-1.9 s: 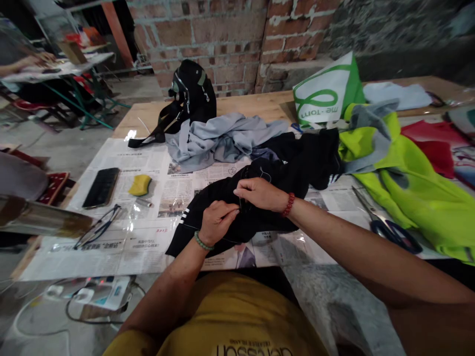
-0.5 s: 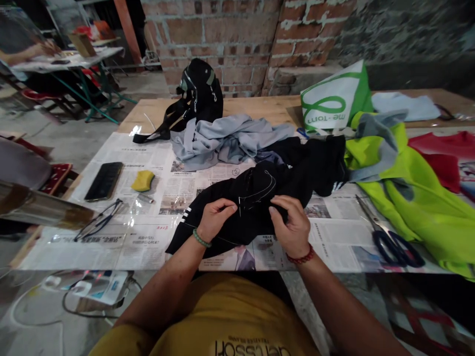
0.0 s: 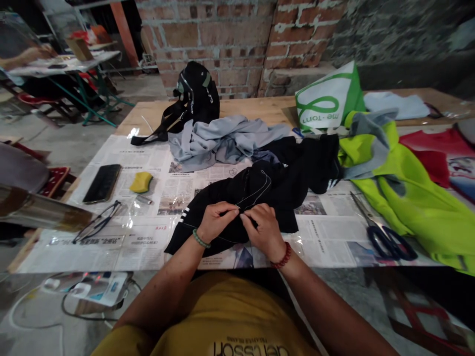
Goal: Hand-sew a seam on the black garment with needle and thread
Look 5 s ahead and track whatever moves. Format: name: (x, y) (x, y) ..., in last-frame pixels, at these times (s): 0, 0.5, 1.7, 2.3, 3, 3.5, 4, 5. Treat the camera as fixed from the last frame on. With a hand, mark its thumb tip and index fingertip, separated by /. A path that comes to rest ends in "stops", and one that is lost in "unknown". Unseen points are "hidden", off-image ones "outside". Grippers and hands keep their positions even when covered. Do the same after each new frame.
sewing needle with white thread: (240, 211) (242, 210) (247, 215) (248, 217) (248, 217) (244, 216) (261, 209) hidden
left hand: (238, 210)/(241, 212) (238, 211)/(242, 213) (244, 219)/(248, 220) (244, 216)/(247, 219) (238, 210)/(241, 211) stops
right hand: (241, 215)/(242, 219) (244, 211)/(245, 216) (249, 220)/(254, 233) (249, 221)/(258, 235) (257, 224)/(251, 223) (254, 220)/(247, 215) (269, 208)/(263, 204) unknown

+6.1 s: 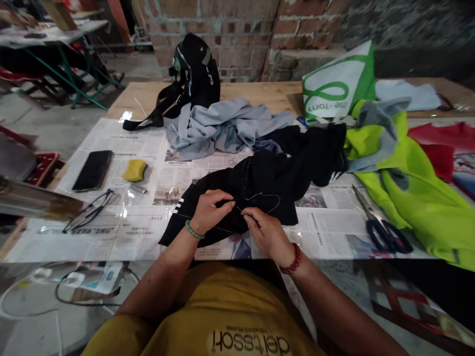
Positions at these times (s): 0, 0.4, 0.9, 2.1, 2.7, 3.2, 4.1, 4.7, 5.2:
sewing needle with white thread: (240, 209) (240, 206) (241, 206) (241, 207) (242, 205) (245, 201) (240, 199) (245, 194) (241, 199)
left hand: (233, 201)/(234, 201) (234, 202)/(235, 203) (237, 204)/(237, 205) (239, 206)/(241, 207) (238, 207)/(244, 207) (237, 206)/(244, 207) (237, 204)/(239, 207) (239, 206)/(240, 210) (236, 208)/(243, 210)
right hand: (247, 217)/(240, 216) (244, 213)/(239, 213) (245, 212)/(239, 214) (244, 211)/(242, 215) (256, 212)/(252, 213) (247, 197)/(243, 198) (243, 190)/(245, 191) (246, 186)/(248, 188) (240, 201)/(243, 193)

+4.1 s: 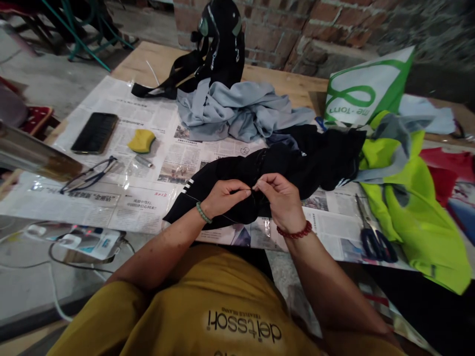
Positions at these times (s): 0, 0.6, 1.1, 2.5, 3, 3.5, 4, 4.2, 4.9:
sewing needle with white thread: (254, 188) (259, 184) (255, 188) hidden hidden (368, 110) (257, 189) (267, 180) (269, 181)
black garment with white stripes: (269, 169) (267, 168) (267, 171) (269, 181) (269, 181) (269, 180) (270, 172) (273, 171) (276, 172)
right hand: (260, 179)/(261, 181) (263, 175)/(264, 178) (254, 190)/(257, 182) unknown

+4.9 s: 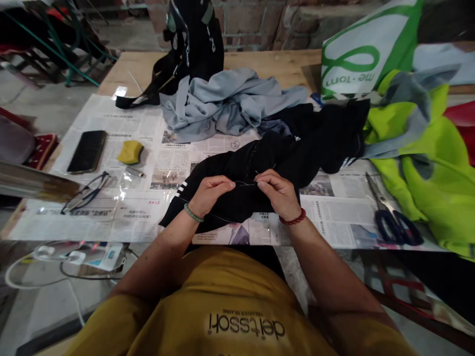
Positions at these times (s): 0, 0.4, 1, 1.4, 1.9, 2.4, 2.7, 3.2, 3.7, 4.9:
sewing needle with white thread: (257, 174) (258, 176) (256, 179) (257, 180) (257, 179) (258, 179) (260, 180) (260, 179) (258, 184) hidden
black garment with white stripes: (263, 164) (264, 164) (267, 165) (270, 165) (271, 166) (271, 166) (270, 167) (272, 166) (264, 167) (253, 174)
left hand: (236, 184)/(234, 189) (232, 185)/(237, 175) (253, 192)/(254, 191) (255, 191)/(255, 195) (254, 188)/(254, 193) (243, 194)/(243, 192) (255, 194)/(256, 194) (261, 206)/(260, 214) (237, 196)/(236, 182) (236, 202)/(240, 185)

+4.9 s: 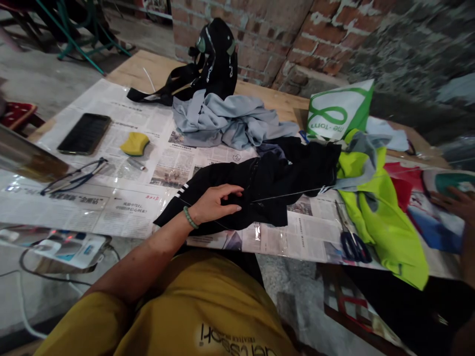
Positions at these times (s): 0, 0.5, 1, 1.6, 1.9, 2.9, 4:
sewing needle with white thread: hidden hidden (372, 122) (243, 195) (240, 196) (241, 198) (250, 190)
black garment with white stripes: (257, 185) (256, 185) (257, 185) (253, 183) (253, 179) (253, 178) (256, 175)
left hand: (239, 207)/(245, 192) (238, 201)/(238, 202) (238, 202)/(238, 200) (238, 201)/(239, 201) (238, 200)/(238, 201) (239, 203)/(240, 203) (236, 197)/(235, 197)

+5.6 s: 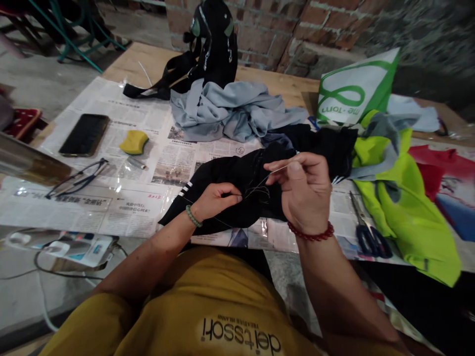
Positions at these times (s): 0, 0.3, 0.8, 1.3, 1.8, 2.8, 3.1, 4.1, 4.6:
sewing needle with white thread: (280, 168) (357, 150) (307, 176) (271, 195) (244, 209) (244, 207) (243, 204) (250, 210) (251, 201)
left hand: (242, 197)/(241, 200) (242, 197)/(241, 199) (242, 197)/(241, 199) (237, 200)/(236, 199) (237, 203)/(236, 203) (241, 210)/(243, 212) (240, 205)/(241, 207) (245, 209)/(246, 207) (245, 206)/(248, 205)
right hand: (297, 162)/(293, 161) (380, 135)/(381, 137) unknown

